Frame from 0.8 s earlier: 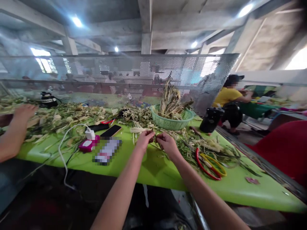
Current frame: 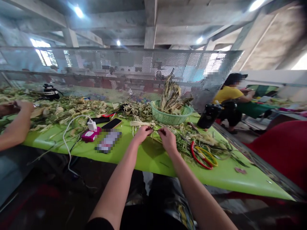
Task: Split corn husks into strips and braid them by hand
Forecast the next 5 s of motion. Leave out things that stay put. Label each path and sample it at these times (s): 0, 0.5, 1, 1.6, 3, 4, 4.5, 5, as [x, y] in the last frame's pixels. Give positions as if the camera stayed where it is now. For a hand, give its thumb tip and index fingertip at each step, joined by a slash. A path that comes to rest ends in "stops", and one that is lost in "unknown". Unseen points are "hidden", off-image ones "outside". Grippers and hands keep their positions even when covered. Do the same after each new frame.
small corn husk braid: [155, 131] [156, 132] [154, 131] [157, 132] [159, 131] [159, 132] [161, 131] [162, 131]
left hand: [155, 130]/[153, 132] [156, 130]/[154, 131] [154, 128]/[152, 129] [159, 134]/[158, 134] [159, 131]/[158, 131] [159, 130]/[159, 132] [163, 132]/[161, 133] [162, 133]/[162, 136]
right hand: [159, 131]/[158, 132] [158, 132]/[157, 132] [157, 132]/[156, 132] [159, 128]/[159, 131] [161, 128]/[161, 129] [162, 128]/[162, 128] [164, 127]/[163, 128] [164, 127]/[164, 131]

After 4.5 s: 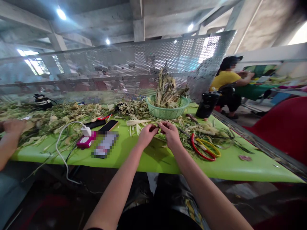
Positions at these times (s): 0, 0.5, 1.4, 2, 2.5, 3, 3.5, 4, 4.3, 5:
small corn husk braid: [158, 127] [159, 128] [155, 126] [155, 126] [156, 127] [157, 125] [150, 126] stops
red and yellow scissors: [200, 143] [200, 143] [200, 143] [200, 143] [200, 143] [200, 143] [200, 143] [200, 145] [211, 135] [182, 138]
left hand: [159, 128]/[158, 130] [159, 129]/[160, 132] [154, 126]/[154, 126] [155, 126]/[154, 127] [154, 126]/[155, 125] [153, 124]/[153, 125] [149, 125]/[150, 125] [148, 125]/[149, 125] [149, 126]/[150, 125] [151, 126]/[150, 125]
right hand: [159, 123]/[159, 124] [160, 123]/[161, 127] [156, 124]/[158, 127] [156, 125]/[158, 126] [158, 125]/[158, 125] [159, 124]/[161, 124] [188, 140]/[188, 137] [205, 150]/[200, 141] [205, 141]/[204, 134] [172, 140]/[171, 135]

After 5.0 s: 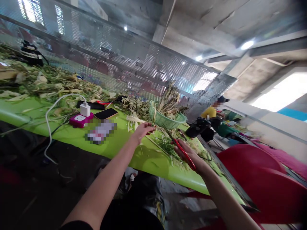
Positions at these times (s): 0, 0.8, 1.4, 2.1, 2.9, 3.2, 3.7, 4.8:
small corn husk braid: [155, 128] [156, 128] [156, 129] [156, 129] [159, 134] [162, 136] [163, 136] [160, 133]
red and yellow scissors: [180, 148] [178, 149] [179, 151] hidden [188, 159] stops
left hand: [155, 128]/[154, 127] [155, 130]/[155, 129] [156, 130]/[154, 128] [155, 130]/[155, 127] [159, 133]/[158, 133] [162, 136]/[158, 134] [162, 136]/[160, 134] [160, 131]/[156, 132]

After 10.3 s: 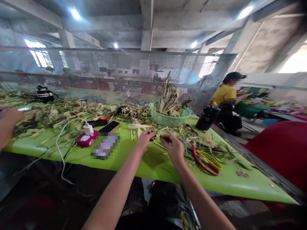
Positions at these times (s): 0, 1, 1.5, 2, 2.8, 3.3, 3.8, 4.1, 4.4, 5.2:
small corn husk braid: [157, 134] [157, 135] [160, 137] [161, 137] [164, 140] [160, 136] [159, 136] [160, 135] [162, 137] [164, 140]
left hand: [157, 133]/[155, 133] [155, 133]/[154, 133] [162, 139]/[160, 139] [161, 138]/[159, 138] [164, 143]/[163, 143] [159, 135]/[159, 136] [158, 133]/[157, 133] [159, 135]/[157, 132] [162, 137]/[160, 135] [164, 140]/[162, 139]
right hand: [161, 138]/[161, 138] [165, 135]/[166, 137] [164, 136]/[164, 137] [167, 135]/[167, 140] [167, 134]/[167, 138] [162, 137]/[163, 139] [163, 137]/[163, 139] [165, 136]/[164, 138] [166, 137]/[168, 141] [166, 137]/[167, 142]

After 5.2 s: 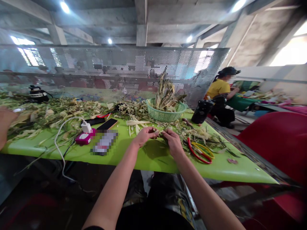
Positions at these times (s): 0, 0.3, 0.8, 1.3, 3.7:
pale corn husk piece: [135, 123] [135, 123] [135, 123] [135, 123] [140, 109]
left hand: [160, 134]/[159, 133] [156, 128]/[156, 128] [156, 128]/[154, 128] [155, 127]/[154, 128] [139, 113]/[137, 113]

